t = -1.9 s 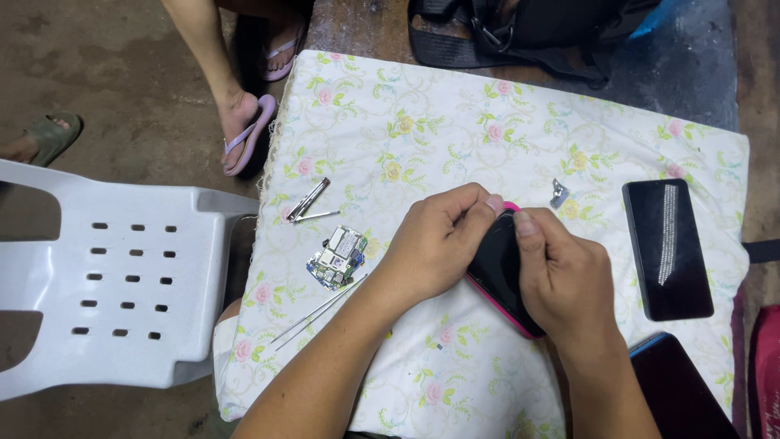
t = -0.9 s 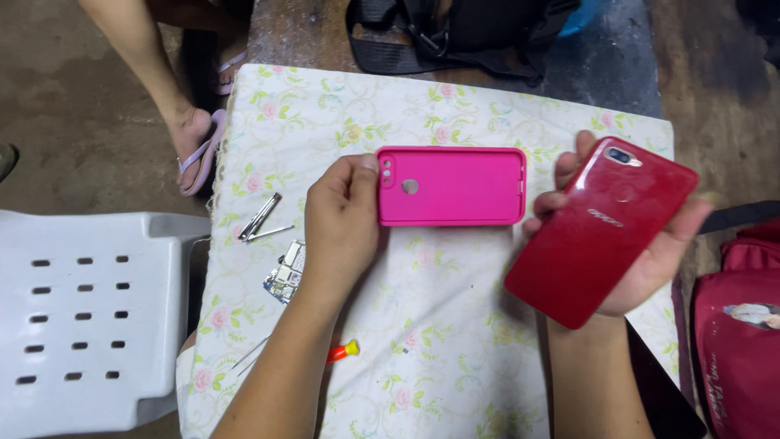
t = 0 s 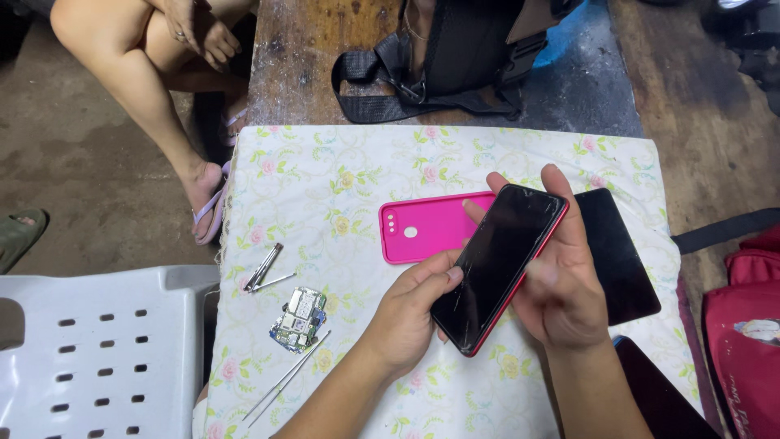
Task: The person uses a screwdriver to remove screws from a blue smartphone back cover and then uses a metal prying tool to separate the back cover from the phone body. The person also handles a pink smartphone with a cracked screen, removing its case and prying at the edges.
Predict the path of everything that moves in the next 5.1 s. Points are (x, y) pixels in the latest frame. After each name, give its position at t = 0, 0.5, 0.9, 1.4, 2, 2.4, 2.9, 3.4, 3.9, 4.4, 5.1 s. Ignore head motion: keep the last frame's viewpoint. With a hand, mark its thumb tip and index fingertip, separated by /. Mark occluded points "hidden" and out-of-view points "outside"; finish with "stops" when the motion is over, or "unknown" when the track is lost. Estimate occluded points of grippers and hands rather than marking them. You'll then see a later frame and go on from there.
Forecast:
red smartphone with cracked screen: (498, 268) (489, 266) (486, 265) (485, 261) (496, 263) (499, 264) (503, 263) (505, 261) (503, 237) (524, 274) (501, 240)
left hand: (456, 272)/(485, 263) (449, 266)/(478, 256) (447, 267)/(474, 255) (449, 262)/(474, 260) (469, 279)/(487, 259) (472, 283)/(487, 264) (474, 285)/(488, 265) (467, 281)/(491, 263) (478, 294)/(475, 262) (335, 355)/(332, 333) (294, 390)/(285, 379)
right hand: (531, 258)/(545, 167) (511, 276)/(534, 185) (506, 270)/(526, 187) (503, 253)/(523, 166) (537, 236)/(516, 165) (538, 238)/(518, 166) (542, 237)/(521, 165) (539, 225)/(522, 172) (492, 243)/(505, 192) (557, 237)/(479, 209) (520, 213)/(496, 203)

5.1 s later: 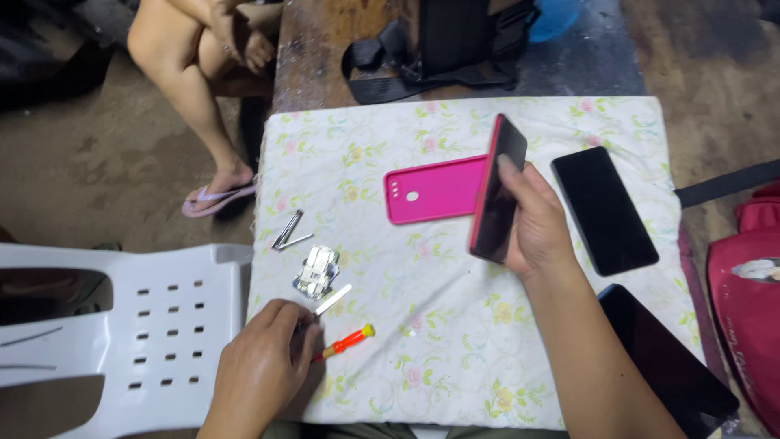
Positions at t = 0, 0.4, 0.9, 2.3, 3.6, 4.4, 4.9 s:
red smartphone with cracked screen: (497, 189) (508, 180) (530, 180) (526, 181) (523, 173) (522, 169) (527, 168)
metal tweezers: (319, 311) (291, 287) (434, 232) (454, 271) (424, 245) (403, 237) (399, 233)
left hand: (314, 328)/(306, 320) (313, 302)/(312, 281) (463, 234)/(442, 218) (483, 264)/(478, 254) (456, 222)/(452, 212) (439, 213)/(429, 200) (437, 215)/(427, 203)
right hand: (512, 160)/(491, 155) (565, 148)/(500, 142) (598, 148)/(536, 119) (602, 166)/(500, 165) (554, 155)/(529, 146) (511, 182)/(560, 121) (516, 183)/(565, 124)

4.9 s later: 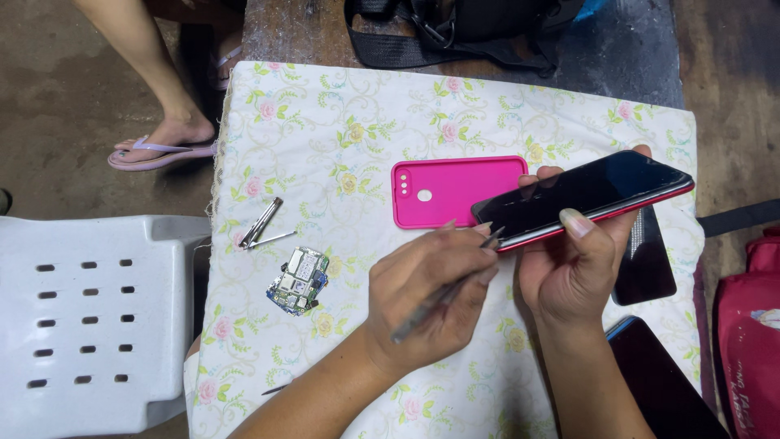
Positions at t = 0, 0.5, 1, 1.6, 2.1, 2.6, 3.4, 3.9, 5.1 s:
red smartphone with cracked screen: (583, 200) (591, 201) (589, 202) (591, 205) (587, 207) (585, 209) (558, 213) (549, 212) (589, 205)
metal tweezers: (446, 288) (430, 280) (439, 289) (465, 306) (435, 290) (441, 293) (454, 293) (475, 323) (449, 296)
left hand: (494, 266)/(487, 252) (484, 267)/(476, 250) (492, 270)/(483, 257) (502, 287)/(503, 275) (489, 282)/(479, 263) (494, 287)/(480, 271) (495, 290)/(496, 290) (502, 300)/(519, 290) (484, 274)/(488, 263)
right hand: (572, 221)/(633, 153) (594, 221)/(627, 144) (588, 226)/(626, 145) (592, 227)/(627, 151) (607, 227)/(612, 157) (609, 229)/(604, 153) (603, 220)/(563, 167) (587, 212)/(542, 191) (562, 229)/(659, 163)

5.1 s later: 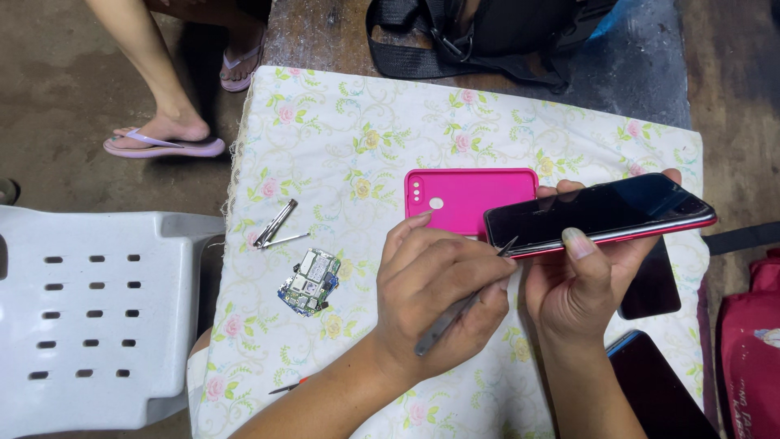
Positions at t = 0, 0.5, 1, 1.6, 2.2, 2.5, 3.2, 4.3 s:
red smartphone with cracked screen: (597, 216) (571, 221) (567, 221) (568, 218) (560, 225) (559, 227) (533, 231) (499, 243)
metal tweezers: (466, 299) (480, 306) (483, 308) (435, 288) (459, 298) (460, 297) (483, 325) (477, 341)
left hand: (499, 278)/(505, 267) (506, 283)/(520, 270) (501, 283)/(522, 267) (491, 266)/(484, 255) (506, 279)/(504, 270) (504, 283)/(507, 270) (510, 301)/(526, 283) (503, 306)/(519, 290)
right hand: (571, 238)/(664, 178) (524, 242)/(658, 190) (526, 239)/(649, 193) (516, 234)/(662, 197) (502, 242)/(659, 207) (501, 255)/(658, 209) (483, 248)/(618, 208) (483, 261)/(583, 213)

